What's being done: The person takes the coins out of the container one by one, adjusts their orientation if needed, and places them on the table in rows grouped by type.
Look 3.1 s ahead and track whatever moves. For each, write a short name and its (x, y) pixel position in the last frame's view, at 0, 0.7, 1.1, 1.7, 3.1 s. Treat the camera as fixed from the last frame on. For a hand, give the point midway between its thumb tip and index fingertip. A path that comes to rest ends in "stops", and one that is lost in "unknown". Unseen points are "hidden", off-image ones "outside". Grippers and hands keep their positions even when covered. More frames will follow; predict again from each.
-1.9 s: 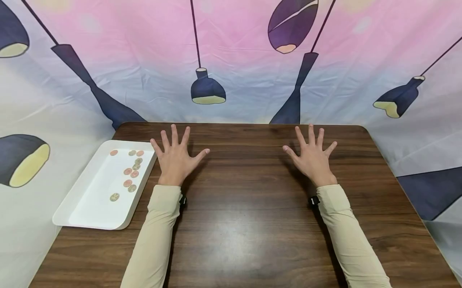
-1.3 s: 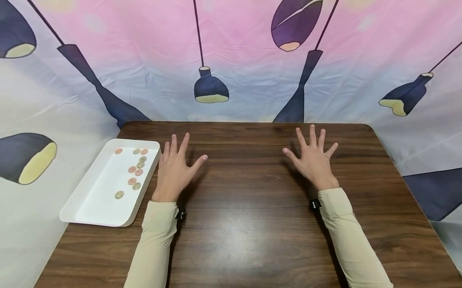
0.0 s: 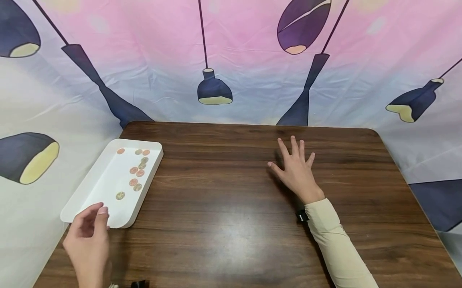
white plastic tray: (113, 182) (113, 183) (113, 182) (114, 182) (122, 185)
left hand: (96, 206) (86, 222) (88, 224) (89, 226) (96, 227)

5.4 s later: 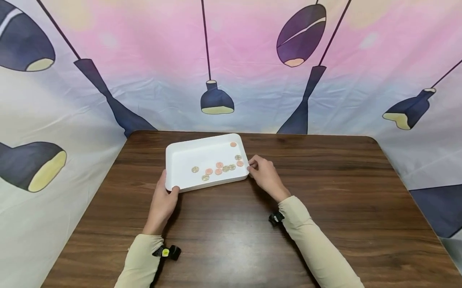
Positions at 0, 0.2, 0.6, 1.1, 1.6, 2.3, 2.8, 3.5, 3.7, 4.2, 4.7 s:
white plastic tray: (207, 162) (215, 161) (232, 159) (244, 156) (248, 155) stops
gold coin: (195, 170) (195, 170) (195, 170) (195, 170) (195, 170) (195, 170) (195, 170) (195, 170) (238, 157) stops
left hand: (162, 178) (171, 174) (188, 168) (201, 163) (206, 161) (206, 160) (212, 154) (227, 156) stops
right hand: (242, 167) (250, 169) (267, 170) (279, 170) (283, 165) (282, 158) stops

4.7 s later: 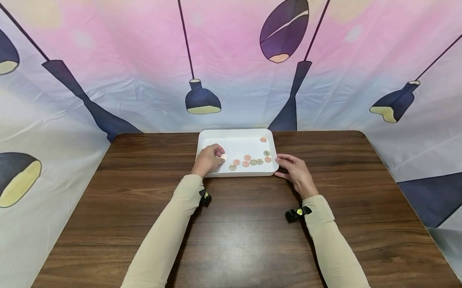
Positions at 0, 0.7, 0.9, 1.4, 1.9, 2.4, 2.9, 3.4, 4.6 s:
gold coin: (224, 157) (224, 157) (224, 157) (223, 156) (221, 157) (220, 157) (211, 157) (195, 161) (155, 178)
left hand: (217, 158) (219, 156) (218, 155) (215, 155) (213, 156) (211, 156) (202, 156) (187, 160) (145, 178)

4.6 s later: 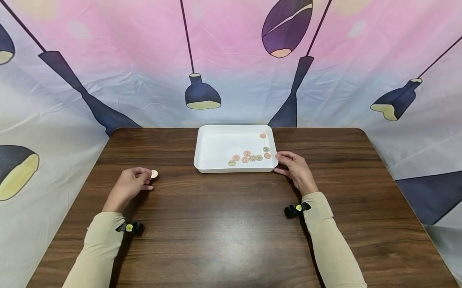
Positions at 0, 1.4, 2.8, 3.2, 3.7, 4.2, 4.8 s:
gold coin: (154, 174) (146, 181) (164, 182) (180, 183) stops
left hand: (144, 174) (135, 183) (156, 182) (172, 181) (189, 163) (222, 161) (226, 165)

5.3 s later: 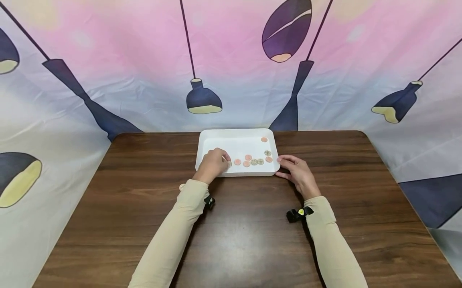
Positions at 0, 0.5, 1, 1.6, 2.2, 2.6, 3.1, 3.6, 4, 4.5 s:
gold coin: (230, 164) (222, 165) (212, 166) (193, 181) (195, 184) (196, 184) (198, 185) (198, 186) (198, 186) hidden
left hand: (223, 164) (214, 163) (204, 165) (186, 180) (187, 182) (187, 183) (188, 184) (188, 166) (213, 156) (229, 161)

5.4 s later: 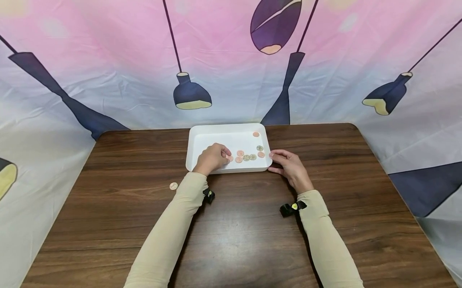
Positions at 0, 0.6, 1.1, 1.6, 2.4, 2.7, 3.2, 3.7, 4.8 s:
gold coin: hidden hidden hidden hidden (189, 184) (192, 183) (198, 184) (202, 185) hidden
left hand: (224, 159) (222, 160) (222, 161) (215, 158) (179, 182) (182, 183) (188, 185) (190, 187) (223, 162)

